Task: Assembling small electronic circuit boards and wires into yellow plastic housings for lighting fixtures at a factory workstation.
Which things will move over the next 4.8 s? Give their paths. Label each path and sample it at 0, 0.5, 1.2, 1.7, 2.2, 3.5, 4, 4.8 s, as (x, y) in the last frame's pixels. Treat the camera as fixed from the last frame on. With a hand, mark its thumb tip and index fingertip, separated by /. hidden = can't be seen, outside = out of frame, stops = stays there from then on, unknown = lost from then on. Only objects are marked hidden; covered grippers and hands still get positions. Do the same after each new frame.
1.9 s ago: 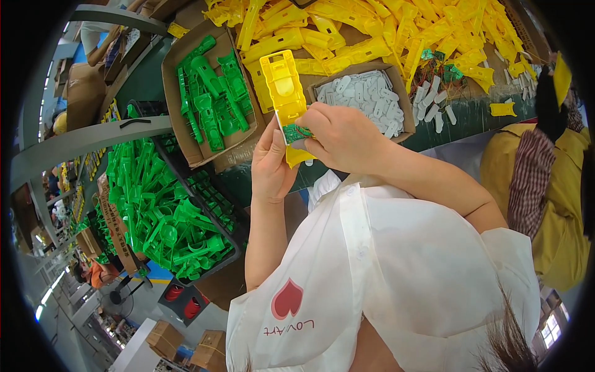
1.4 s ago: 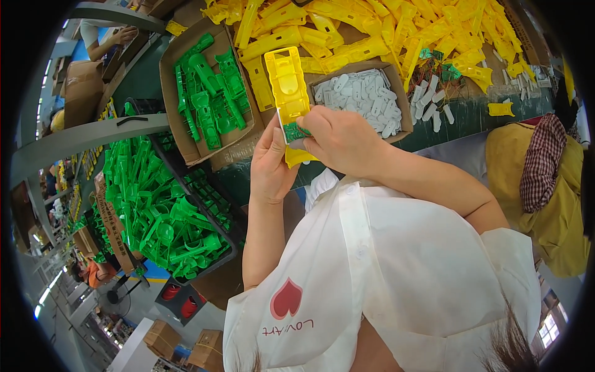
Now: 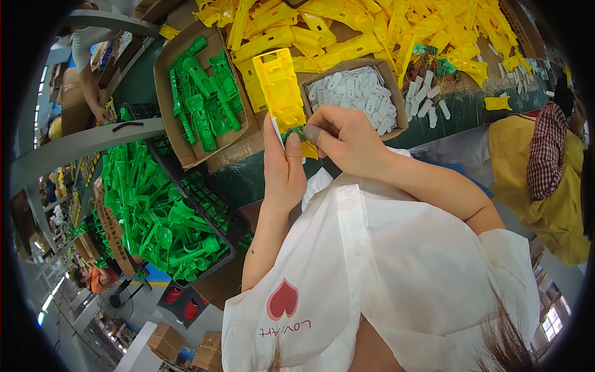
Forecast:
yellow plastic housing: (282, 96) (273, 99) (274, 103) (289, 99) (305, 98) (258, 88) (266, 98) (300, 112)
green circuit board with wires: (294, 136) (282, 146) (287, 152) (302, 143) (304, 147) (273, 115) (269, 130) (297, 141)
small white plastic piece: (277, 130) (269, 141) (274, 151) (287, 139) (295, 142) (251, 117) (259, 120) (281, 136)
left hand: (294, 136)/(275, 108) (290, 136)/(271, 117) (294, 144)/(278, 123) (302, 146)/(290, 118) (309, 150)/(297, 117) (244, 118)/(265, 92) (253, 125)/(254, 106) (270, 134)/(298, 115)
right hand: (309, 131)/(313, 133) (303, 138)/(306, 142) (306, 150)/(307, 143) (312, 139)/(300, 125) (312, 143)/(300, 121) (317, 154)/(300, 138) (331, 66)/(329, 57) (315, 96)/(304, 94)

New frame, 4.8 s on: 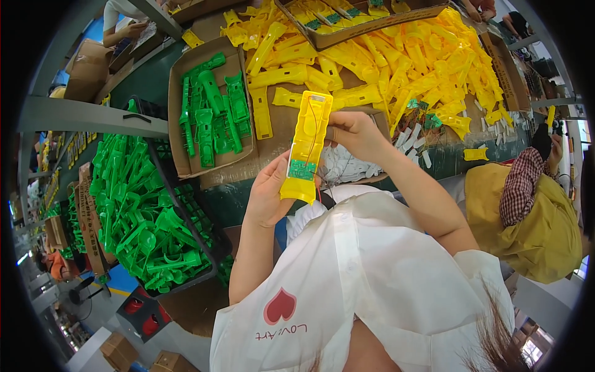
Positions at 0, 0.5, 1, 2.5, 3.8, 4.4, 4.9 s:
yellow plastic housing: (308, 144) (322, 138) (323, 106) hidden hidden hidden hidden
green circuit board with wires: (301, 170) (320, 167) (326, 132) hidden hidden hidden hidden
small white plastic piece: (289, 163) (308, 158) (311, 124) hidden hidden hidden hidden
yellow plastic housing: hidden hidden hidden (291, 127) (309, 142) (277, 148) (214, 175)
small white plastic piece: hidden hidden hidden hidden (320, 158) (284, 165) (226, 193)
left hand: (281, 158)/(306, 147) (301, 161)/(311, 142) (306, 128)/(319, 113) (309, 130)/(314, 125) (291, 143)/(328, 155) (304, 162)/(293, 157) (240, 176)/(228, 167)
right hand: (322, 133)/(313, 129) (330, 131)/(314, 123) (317, 94)/(309, 93) (321, 124)/(316, 122) (318, 158)/(324, 163) (328, 127)/(332, 145) (295, 139)/(291, 138)

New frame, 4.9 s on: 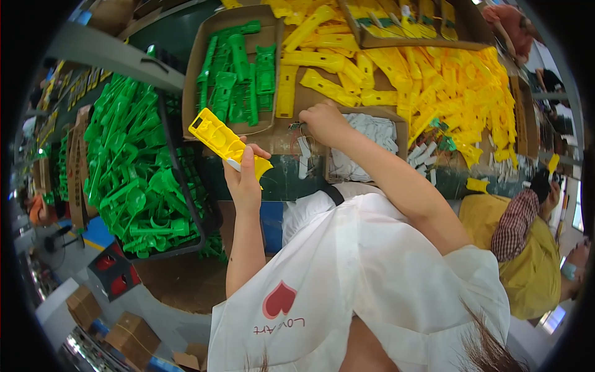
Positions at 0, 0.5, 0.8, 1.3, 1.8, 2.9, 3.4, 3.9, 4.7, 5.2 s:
yellow plastic housing: (226, 142) (243, 91) (233, 90) (224, 92) (235, 96) (256, 107) (260, 103) (277, 93) (287, 116) (290, 116)
small white plastic piece: (233, 165) (252, 139) (246, 138) (241, 133) (247, 132) (253, 132) (257, 134) (267, 134) (278, 145) (280, 147)
green circuit board with wires: (295, 126) (300, 103) (275, 95) (283, 108) (295, 111) (314, 122) (314, 129) (316, 134) (300, 155) (300, 155)
green circuit board with wires: hidden hidden hidden (325, 95) hidden hidden (325, 119) stops
left hand: (253, 150)/(242, 138) (285, 111)/(273, 98) (267, 103)/(254, 88) (270, 109)/(251, 98) (280, 113)/(263, 99) (292, 121)/(283, 108) (296, 130)/(285, 114) (301, 134)/(292, 114) (261, 119)/(303, 111) (265, 121)/(304, 117)
right hand: (314, 125)/(310, 123) (306, 130)/(298, 108) (322, 130)/(317, 123) (339, 96)/(336, 96) (347, 106)/(334, 99) (324, 129)/(331, 138) (324, 136)/(340, 142) (325, 143)/(339, 146) (308, 166)/(324, 173) (308, 166)/(321, 170)

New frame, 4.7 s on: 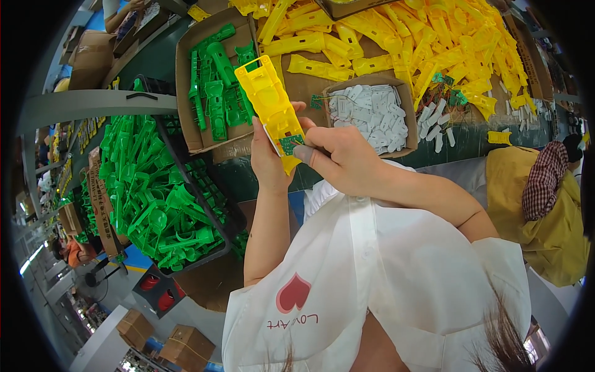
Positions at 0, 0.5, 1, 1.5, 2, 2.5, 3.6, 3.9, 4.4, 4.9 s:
yellow plastic housing: (272, 110) (276, 109) (282, 112) (297, 112) (295, 108) (284, 107) (292, 105) (289, 106) (291, 102) (286, 82)
small white plastic piece: (271, 139) (275, 140) (279, 138) (284, 138) (288, 135) (277, 137) (287, 132) (285, 135) (285, 132) (283, 114)
green circuit board with wires: (292, 144) (292, 144) (295, 142) (299, 144) (302, 144) (293, 141) (302, 136) (300, 139) (302, 133) (287, 117)
left hand: (248, 120)/(287, 100) (252, 120)/(292, 105) (262, 121)/(291, 107) (275, 141)/(297, 120) (287, 144)/(296, 121) (291, 146)/(285, 116) (284, 136)/(294, 111) (275, 136)/(294, 112) (274, 131)/(289, 110) (281, 118)/(272, 94)
right hand: (302, 154)/(321, 157) (303, 154)/(317, 154) (306, 151)/(316, 150) (306, 158)/(303, 137) (316, 151)/(307, 137) (312, 141)/(310, 136) (316, 136)/(316, 120) (313, 148)/(308, 126) (320, 145)/(310, 111) (379, 112)/(369, 104)

